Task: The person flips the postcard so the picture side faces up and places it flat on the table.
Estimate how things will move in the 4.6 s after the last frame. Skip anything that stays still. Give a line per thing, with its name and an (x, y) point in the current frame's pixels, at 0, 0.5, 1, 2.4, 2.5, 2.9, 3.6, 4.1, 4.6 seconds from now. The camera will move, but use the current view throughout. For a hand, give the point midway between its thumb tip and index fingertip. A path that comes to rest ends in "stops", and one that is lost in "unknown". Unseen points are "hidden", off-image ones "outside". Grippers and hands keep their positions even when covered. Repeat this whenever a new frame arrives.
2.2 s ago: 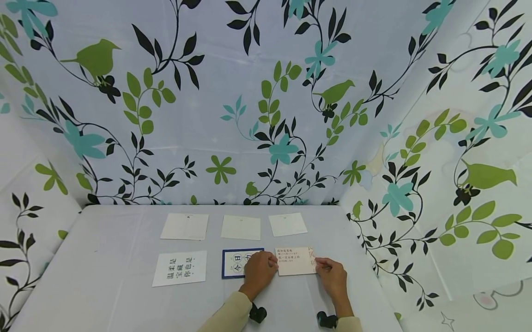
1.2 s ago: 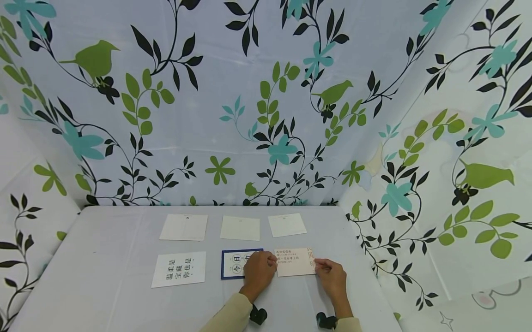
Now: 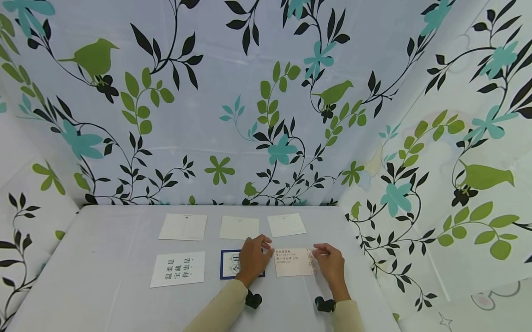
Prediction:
left hand: (268, 244) (267, 240) (266, 237) (263, 228) (263, 227) (262, 225) (263, 224) (266, 228) (267, 229)
right hand: (309, 248) (307, 242) (305, 237) (300, 225) stops

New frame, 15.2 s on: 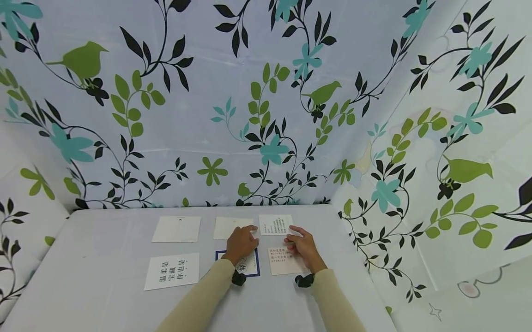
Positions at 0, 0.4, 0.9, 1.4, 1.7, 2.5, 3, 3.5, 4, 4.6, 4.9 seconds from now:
left hand: (253, 234) (251, 233) (245, 231) (239, 230) (234, 230) (220, 227) (212, 227) (212, 228) stops
right hand: (285, 230) (278, 231) (273, 230) (267, 230) (263, 230) (258, 229) (254, 230) (250, 230) stops

